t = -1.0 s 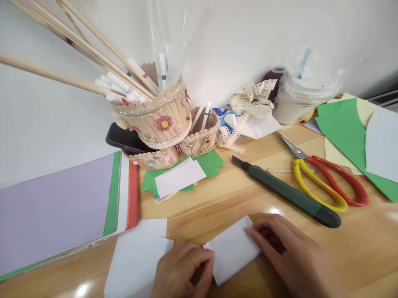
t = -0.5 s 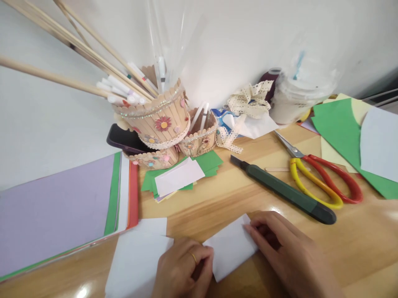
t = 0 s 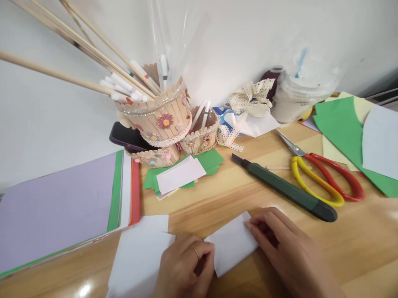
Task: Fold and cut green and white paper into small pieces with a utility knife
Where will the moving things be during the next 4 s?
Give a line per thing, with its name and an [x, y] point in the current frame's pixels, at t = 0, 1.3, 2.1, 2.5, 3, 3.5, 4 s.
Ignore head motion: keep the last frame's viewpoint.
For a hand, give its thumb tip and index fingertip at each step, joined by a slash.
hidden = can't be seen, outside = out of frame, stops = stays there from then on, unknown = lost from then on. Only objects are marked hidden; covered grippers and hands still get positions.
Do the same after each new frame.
dark green utility knife: [286, 189] [286, 189] [286, 189] [286, 189] [285, 187] [279, 228] [272, 278]
white paper piece: [232, 243] [244, 271] [212, 236] [215, 239] [220, 242] [214, 235] [214, 238]
left hand: [205, 246]/[215, 253] [220, 271]/[229, 252] [189, 240]/[207, 230] [176, 257]/[206, 235] [209, 218]/[225, 204] [213, 215]/[216, 191] [215, 217]/[217, 192]
right hand: [249, 220]/[250, 228] outside/[255, 255] [238, 241]/[223, 205] [250, 216]/[240, 192] [276, 191]/[274, 176] unknown

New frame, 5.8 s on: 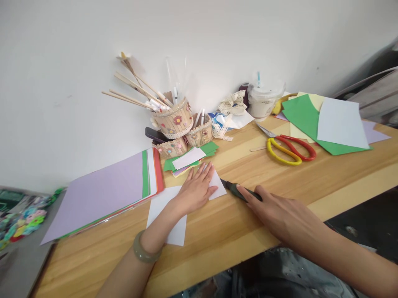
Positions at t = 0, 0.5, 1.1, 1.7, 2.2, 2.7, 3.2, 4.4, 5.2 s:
dark green utility knife: [244, 193] [234, 175] [264, 163] [268, 165] stops
white paper piece: [215, 184] [215, 183] [216, 182] [216, 182] [208, 186] [203, 151] stops
white paper strip: hidden hidden [194, 168] [192, 156] stops
white paper square: [167, 219] [167, 219] [167, 219] [167, 219] [167, 226] [155, 219] [218, 198] [210, 183] [209, 182]
left hand: [216, 185]/[215, 167] [216, 185]/[213, 165] [205, 180]/[208, 165] [164, 181]/[177, 170] [186, 244]/[177, 223] [155, 267]/[169, 235] [215, 218]/[212, 206] [197, 191]/[199, 190] [197, 191]/[199, 190]
right hand: [265, 205]/[240, 188] [246, 182]/[231, 170] [260, 167]/[249, 154] [239, 180]/[236, 167] [231, 191]/[215, 188] [196, 192]/[183, 179] [240, 196]/[226, 201] [225, 180]/[227, 180] [225, 181]/[224, 181]

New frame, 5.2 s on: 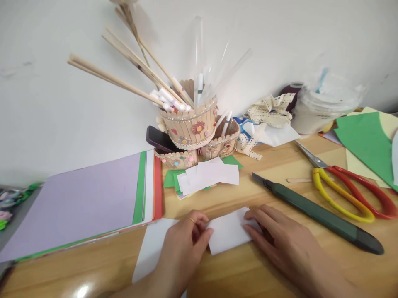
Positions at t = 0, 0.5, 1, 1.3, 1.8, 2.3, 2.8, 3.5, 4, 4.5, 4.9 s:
white paper square: [230, 230] [230, 232] [231, 234] [231, 234] [230, 234] [230, 234] [230, 234] [230, 234] [231, 235] [233, 239] [228, 223]
left hand: [208, 229]/[209, 225] [206, 231]/[208, 235] [204, 233]/[208, 236] [204, 234]/[209, 236] [204, 232]/[208, 240] [204, 232]/[207, 242] [204, 232]/[207, 243] [203, 232]/[207, 241] [203, 228]/[206, 236] [226, 248]/[239, 244] [221, 232]/[233, 223]
right hand: [250, 224]/[247, 222] [249, 224]/[245, 223] [248, 223]/[247, 217] [249, 222]/[247, 220] [250, 221]/[243, 218] [249, 220]/[243, 217] [249, 219]/[243, 216] [249, 219]/[243, 217] [248, 221]/[243, 217] [252, 243]/[242, 241] [253, 246]/[231, 225]

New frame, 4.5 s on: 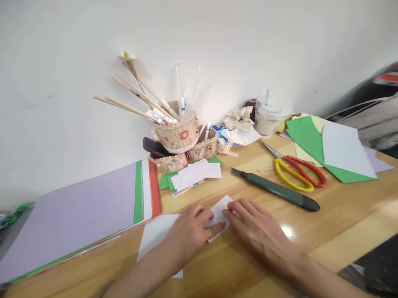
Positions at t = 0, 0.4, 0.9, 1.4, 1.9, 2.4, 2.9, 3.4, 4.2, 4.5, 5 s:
dark green utility knife: [277, 190] [277, 190] [277, 190] [277, 190] [277, 190] [277, 190] [262, 195] [259, 247] [259, 244] [256, 247] [258, 247]
white paper square: [219, 218] [214, 206] [211, 205] [211, 205] [212, 208] [209, 213] [207, 223] stops
left hand: [216, 229]/[226, 225] [211, 218]/[221, 210] [209, 241]/[214, 224] [208, 244]/[212, 225] [205, 239]/[211, 221] [199, 238]/[211, 222] [202, 221]/[208, 206] [201, 222]/[208, 206] [202, 223]/[207, 206] [203, 222]/[205, 202] [204, 223]/[201, 201]
right hand: [234, 219]/[227, 220] [236, 222]/[219, 211] [238, 208]/[218, 202] [229, 246]/[214, 215] [230, 248]/[212, 217] [240, 204]/[229, 187] [270, 208]/[253, 190] [290, 256]/[253, 242] [295, 257]/[255, 240] [277, 259]/[251, 239] [286, 260]/[254, 239]

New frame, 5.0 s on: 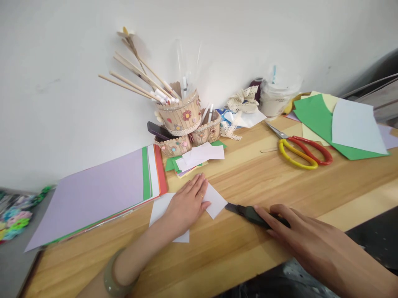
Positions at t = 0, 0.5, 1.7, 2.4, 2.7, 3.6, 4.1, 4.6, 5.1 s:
dark green utility knife: [259, 217] [251, 209] [252, 219] [237, 197] [239, 178] [260, 167] [277, 165] stops
white paper square: [212, 199] [212, 200] [217, 204] [218, 205] [218, 205] [199, 157] stops
white paper square: [169, 215] [169, 215] [169, 215] [169, 215] [169, 215] [169, 215] [205, 224] [228, 212] [224, 201]
left hand: [209, 200]/[206, 181] [209, 201]/[206, 181] [217, 212]/[209, 189] [217, 212]/[209, 189] [216, 213]/[209, 189] [176, 163]/[174, 152] [226, 263]/[212, 215] [229, 244]/[228, 230] [209, 207]/[212, 222]
right hand: [285, 226]/[255, 210] [271, 215]/[248, 203] [267, 228]/[249, 212] [246, 204]/[236, 190] [250, 186]/[239, 175] [262, 173]/[258, 160] [239, 213]/[226, 193] [251, 230]/[239, 213] [242, 195]/[233, 181]

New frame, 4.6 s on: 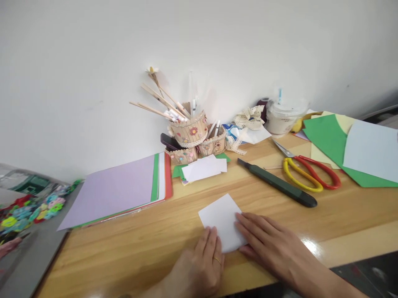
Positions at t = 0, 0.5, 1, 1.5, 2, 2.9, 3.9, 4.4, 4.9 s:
white paper square: [224, 223] [221, 212] [219, 210] [217, 212] stops
left hand: [222, 254]/[222, 240] [207, 215]/[209, 230] [204, 217]/[207, 211] [201, 214]/[204, 216] [198, 213]/[202, 216] [197, 212]/[200, 219] [197, 210]/[200, 218] [197, 210]/[199, 219] [199, 208]/[208, 213]
right hand: [245, 244]/[235, 226] [239, 209]/[232, 194] [235, 201]/[231, 183] [232, 206]/[225, 202] [229, 204]/[233, 208] [229, 202]/[233, 206] [229, 200]/[234, 207] [229, 200]/[234, 206] [227, 199]/[233, 203]

